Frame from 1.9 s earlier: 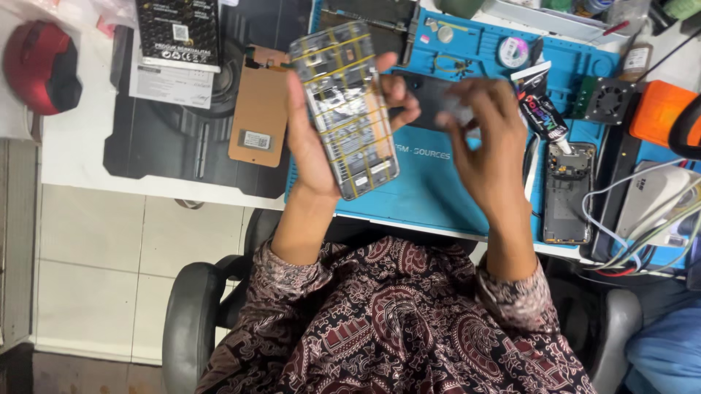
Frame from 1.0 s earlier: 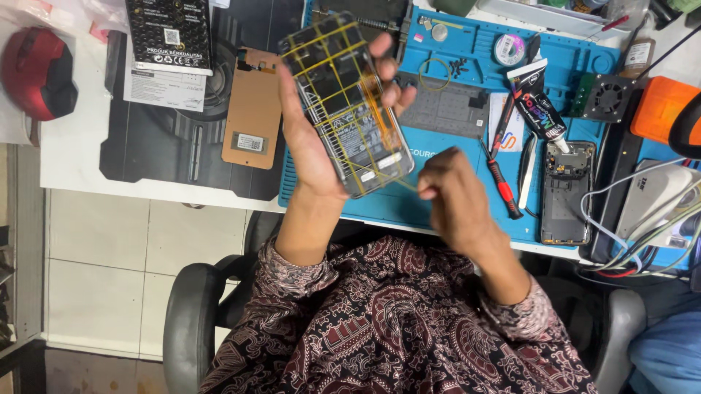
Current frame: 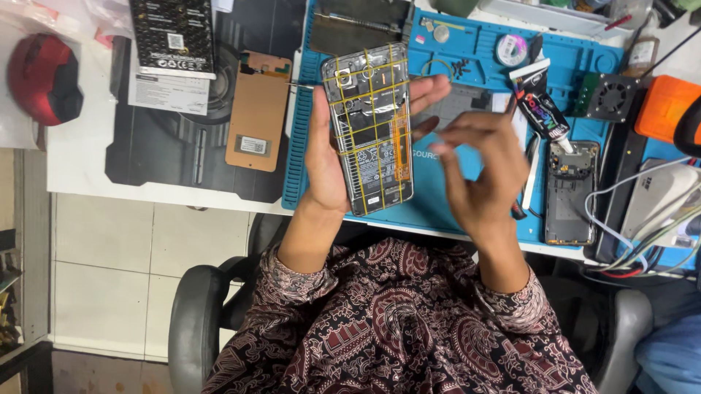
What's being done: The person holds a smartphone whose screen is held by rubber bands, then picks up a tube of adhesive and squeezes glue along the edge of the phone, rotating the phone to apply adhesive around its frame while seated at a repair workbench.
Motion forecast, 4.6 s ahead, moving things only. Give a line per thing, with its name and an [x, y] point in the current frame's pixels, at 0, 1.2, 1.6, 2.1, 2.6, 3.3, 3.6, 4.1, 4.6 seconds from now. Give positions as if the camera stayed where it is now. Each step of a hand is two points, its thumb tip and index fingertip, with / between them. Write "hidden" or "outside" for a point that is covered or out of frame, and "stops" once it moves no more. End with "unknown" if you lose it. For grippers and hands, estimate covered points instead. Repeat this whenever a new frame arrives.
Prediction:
smartphone with exposed back: [370, 129] [345, 120] [335, 113] [387, 165] [399, 168] [395, 187] [394, 186] [392, 198] [379, 200]
yellow rubber band: [372, 144] [403, 182] hidden hidden hidden hidden hidden hidden hidden
yellow rubber band: [368, 93] [316, 95] [319, 78] [393, 139] [405, 146] [448, 80] hidden hidden hidden
yellow rubber band: [395, 126] [355, 103] [379, 129] [409, 161] [418, 169] [412, 190] [409, 195] [408, 208] [393, 211]
yellow rubber band: [375, 129] [345, 118] [365, 139] [390, 165] [403, 168] [397, 187] [395, 187] [394, 200] [378, 201]
yellow rubber band: [352, 134] [336, 136] [315, 128] [366, 167] [382, 173] [378, 183] [379, 182] [375, 189] [364, 190]
left hand: [309, 86]/[419, 83] [277, 134]/[343, 65] [254, 97]/[369, 61] [344, 121]/[433, 127] [366, 136]/[437, 142] [374, 138]/[442, 167] [379, 131]/[443, 166] [389, 142]/[443, 168] [378, 143]/[429, 179]
right hand: [433, 138]/[448, 131] [420, 187]/[416, 191] [471, 121]/[469, 112] [434, 137]/[443, 125] [450, 136]/[448, 133] [473, 85]/[466, 81] [438, 156]/[433, 145] [461, 174]/[454, 165] [466, 175]/[450, 160]

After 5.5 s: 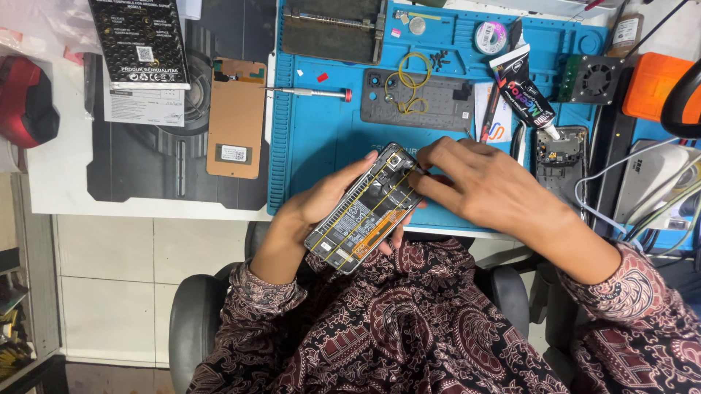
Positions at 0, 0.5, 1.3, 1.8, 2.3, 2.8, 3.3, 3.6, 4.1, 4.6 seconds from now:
smartphone with exposed back: [367, 208] [358, 177] [366, 171] [364, 190] [352, 164] [372, 171] [379, 199] [383, 199] [344, 129] [346, 137]
yellow rubber band: [380, 222] [402, 182] [433, 111] [428, 107] [428, 107] hidden hidden hidden hidden hidden
yellow rubber band: [369, 211] [357, 177] [368, 171] [369, 197] [405, 205] [428, 106] hidden hidden hidden hidden
yellow rubber band: [354, 200] [335, 173] [349, 169] [356, 184] [329, 162] [356, 171] [366, 203] [369, 204] [385, 202] hidden
left hand: [371, 150]/[417, 209] [326, 120]/[397, 141] [335, 121]/[405, 141] [358, 131]/[413, 179] [309, 112]/[392, 136] [341, 122]/[413, 154] [377, 142]/[423, 185] [390, 147]/[416, 195] [284, 109]/[372, 84] [282, 126]/[369, 96]
right hand: [437, 194]/[417, 175] [441, 193]/[425, 190] [412, 135]/[411, 124] [424, 161]/[397, 149] [455, 199]/[431, 190] [442, 95]/[435, 90] [419, 160]/[395, 152] [428, 152]/[394, 147] [414, 228]/[406, 218] [420, 151]/[429, 115]

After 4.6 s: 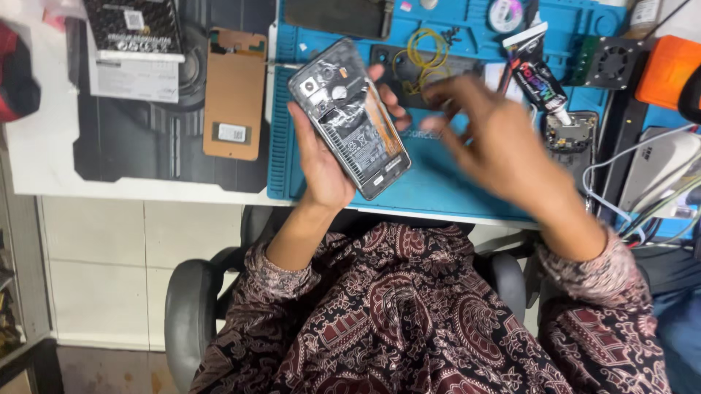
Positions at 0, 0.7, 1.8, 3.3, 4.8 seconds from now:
smartphone with exposed back: [349, 118] [397, 128] [407, 161] [414, 173] [397, 162]
clear printed screen film: hidden [397, 127] [404, 160] [412, 173] [397, 163]
left hand: [283, 105]/[375, 75] [323, 156]/[359, 63] [380, 222]/[378, 112] [357, 210]/[390, 132] [367, 200]/[378, 135]
right hand: [425, 134]/[436, 96] [468, 186]/[414, 134] [410, 203]/[477, 130] [429, 219]/[497, 148] [415, 201]/[449, 114]

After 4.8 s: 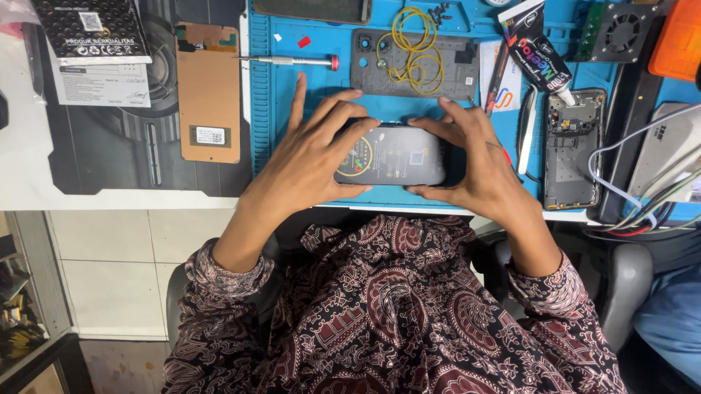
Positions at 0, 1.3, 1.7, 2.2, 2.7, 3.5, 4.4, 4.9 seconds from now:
black adhesive tube: [536, 49] [536, 49] [559, 37] [502, 49] [497, 61] stops
clear printed screen film: [389, 155] [387, 151] [387, 151] [387, 151] [400, 128] [416, 101] [416, 31] outside
left hand: [363, 193]/[370, 125] [335, 188]/[328, 91] [313, 122]/[307, 98] [325, 147]/[321, 135] [351, 170]/[301, 69] [372, 140]/[326, 2] [369, 140]/[330, 22] [348, 165]/[316, 52]
right hand: [411, 192]/[443, 99] [520, 98]/[565, 43] [574, 69]/[578, 53] [513, 81]/[521, 62] [363, 141]/[346, 130] [389, 69]/[384, 72] unknown

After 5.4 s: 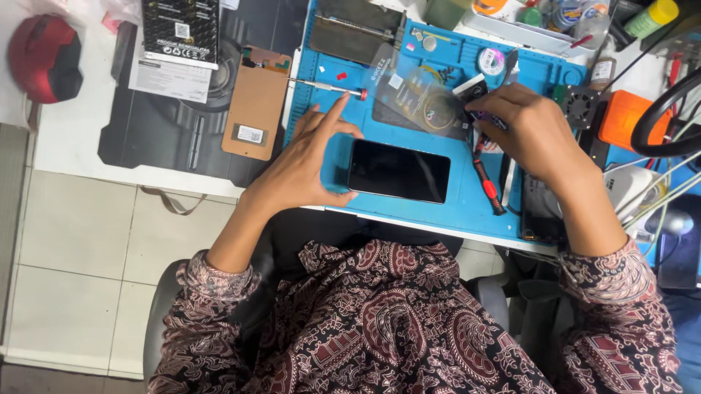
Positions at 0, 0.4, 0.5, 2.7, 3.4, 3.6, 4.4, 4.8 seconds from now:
smartphone with exposed back: [399, 171] [415, 174] [424, 177] [401, 171] stops
black adhesive tube: [484, 109] [484, 109] [484, 109] [440, 94] [500, 188] [570, 190] [471, 185] [462, 181]
small white tube cap: [521, 148] [521, 148] [521, 148] [423, 116] [427, 169] [342, 118] [338, 98] [338, 98]
left hand: [356, 196]/[344, 93] [391, 211]/[367, 101] [406, 220]/[395, 131] [414, 127]/[418, 105] [421, 161]/[427, 151] [339, 112]/[333, 126] [452, 190]/[444, 138] [467, 179]/[453, 135]
right hand: [480, 126]/[477, 107] outside/[483, 383] outside/[506, 363] unknown

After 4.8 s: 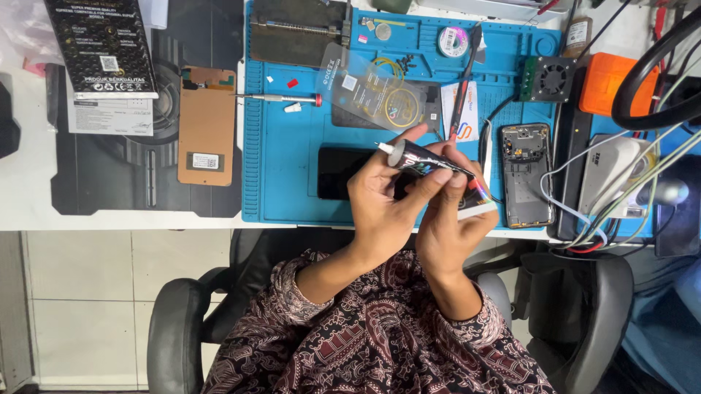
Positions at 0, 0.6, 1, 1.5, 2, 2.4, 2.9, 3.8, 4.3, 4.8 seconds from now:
smartphone with exposed back: [361, 174] [361, 174] [361, 174] [375, 178] [433, 190] [436, 194] [439, 176] [431, 162] stops
black adhesive tube: [440, 173] [438, 167] [471, 155] [526, 183] [585, 205] [539, 250] [496, 246] [480, 249] stops
left hand: [442, 174]/[423, 127] [440, 168]/[442, 140] [434, 214]/[408, 132] [345, 215]/[333, 125] [393, 182]/[448, 112] [380, 172]/[460, 139] [391, 175]/[466, 148] [383, 185]/[461, 144] stops
right hand: [455, 175]/[448, 152] [480, 187]/[453, 141] [500, 163]/[458, 148] [535, 187]/[538, 173] [569, 225]/[585, 185] [494, 251]/[521, 216] [443, 222]/[476, 199] [433, 227]/[456, 209] [443, 227]/[465, 208] [442, 220]/[462, 208]

